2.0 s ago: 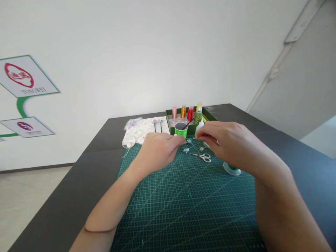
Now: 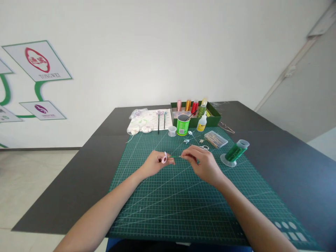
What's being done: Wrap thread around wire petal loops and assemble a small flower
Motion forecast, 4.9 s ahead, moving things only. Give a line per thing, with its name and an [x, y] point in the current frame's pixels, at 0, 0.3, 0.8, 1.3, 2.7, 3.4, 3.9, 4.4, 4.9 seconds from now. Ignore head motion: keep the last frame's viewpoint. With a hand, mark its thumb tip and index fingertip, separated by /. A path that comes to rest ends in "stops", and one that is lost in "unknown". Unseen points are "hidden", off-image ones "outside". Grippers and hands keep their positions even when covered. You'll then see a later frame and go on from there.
pink flower on a green-wrapped wire stem: [170, 157] [171, 153] [170, 152] [169, 156] [166, 138] [169, 140] [174, 126] [178, 112] [179, 113]
left hand: [176, 162]/[174, 166] [177, 162]/[177, 170] [176, 160]/[176, 168] [177, 159]/[176, 165] [169, 125]/[171, 132] [165, 124]/[168, 129] [166, 122]/[169, 125] [175, 126]/[177, 128] [167, 123]/[170, 126]
right hand: [185, 154]/[182, 159] [187, 151]/[183, 156] [186, 151]/[182, 155] [185, 153]/[181, 158] [186, 130]/[185, 137] [189, 130]/[186, 139] [199, 123]/[192, 131] [197, 112]/[193, 118] [203, 113]/[197, 117]

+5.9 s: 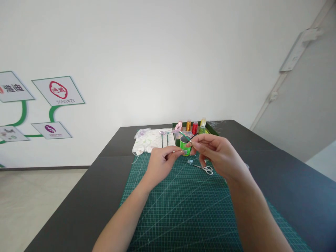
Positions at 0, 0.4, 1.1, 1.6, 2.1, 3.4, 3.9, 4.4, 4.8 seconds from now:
pink flower on a green-wrapped wire stem: [183, 134] [179, 139] [166, 145] [159, 143] [174, 141] [187, 153] [192, 159] [198, 171] [200, 178]
left hand: [182, 151]/[184, 156] [179, 147]/[180, 150] [177, 149]/[175, 154] [167, 146]/[166, 153] [170, 149]/[175, 151] [176, 154]/[178, 157] [180, 159]/[181, 161] [183, 167]/[185, 172] [185, 170]/[187, 176]
right hand: [191, 144]/[191, 147] [183, 148]/[182, 150] [181, 152]/[175, 154] [181, 159]/[175, 159] [198, 170]/[189, 167] [198, 200]/[179, 201] [211, 207]/[188, 211] [222, 180]/[200, 170] [214, 154]/[199, 143]

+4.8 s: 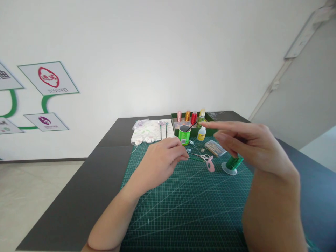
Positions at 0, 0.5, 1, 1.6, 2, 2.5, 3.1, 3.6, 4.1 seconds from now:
pink flower on a green-wrapped wire stem: [199, 160] [201, 158] [194, 146] [191, 139] [186, 136] [183, 133] [189, 142] [194, 151] [198, 155]
left hand: [184, 154]/[185, 159] [184, 153]/[187, 158] [181, 145]/[182, 148] [174, 139]/[179, 142] [172, 138]/[176, 141] [170, 136]/[174, 140] [178, 142]/[180, 146] [181, 148]/[184, 154] [184, 151]/[188, 156]
right hand: [215, 135]/[199, 125] [198, 131]/[187, 126] [193, 140]/[180, 136] [186, 149]/[183, 151] [189, 158]/[180, 158] [197, 177]/[185, 176] [202, 178]/[188, 174] [205, 154]/[189, 146] [209, 138]/[194, 132]

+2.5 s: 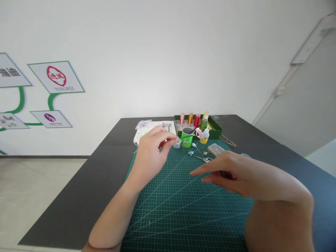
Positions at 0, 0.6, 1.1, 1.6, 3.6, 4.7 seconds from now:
pink flower on a green-wrapped wire stem: [189, 136] [193, 145] [197, 154] [202, 158] [198, 138] [132, 103]
left hand: [176, 138]/[179, 142] [182, 144]/[184, 148] [185, 150]/[187, 156] [188, 153]/[192, 158] [185, 142]/[189, 140] [139, 117]/[135, 112]
right hand: [202, 180]/[189, 179] [207, 181]/[192, 176] [211, 157]/[194, 148] [214, 142]/[199, 135] unknown

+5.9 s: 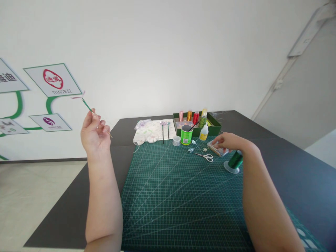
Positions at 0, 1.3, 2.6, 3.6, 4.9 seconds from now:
pink flower on a green-wrapped wire stem: [87, 104] [176, 124] [188, 141] [203, 162] [192, 137]
left hand: [101, 112]/[94, 110] [166, 128]/[171, 127] [176, 140]/[178, 144] [189, 156]/[191, 160] [177, 137]/[180, 140]
right hand: [217, 147]/[212, 147] [174, 146]/[167, 138] [215, 168]/[195, 163] [212, 130]/[198, 122] [188, 146]/[180, 145]

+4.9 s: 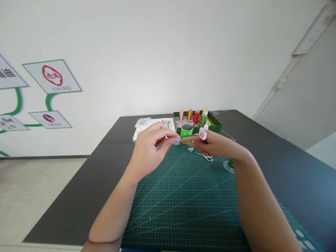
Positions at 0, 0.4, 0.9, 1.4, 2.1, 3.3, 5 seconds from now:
pink flower on a green-wrapped wire stem: [192, 136] [184, 130] [183, 130] [181, 128] [186, 137] [197, 158] [191, 137]
left hand: [176, 136]/[180, 139] [170, 131]/[175, 134] [169, 131]/[174, 134] [167, 130]/[172, 133] [173, 136]/[176, 139] [182, 152]/[187, 156] [177, 136]/[180, 139]
right hand: [188, 145]/[180, 144] [187, 153]/[178, 153] [188, 166]/[177, 166] [191, 175]/[178, 177] [205, 181]/[183, 176] [215, 136]/[198, 127] [190, 147]/[180, 147]

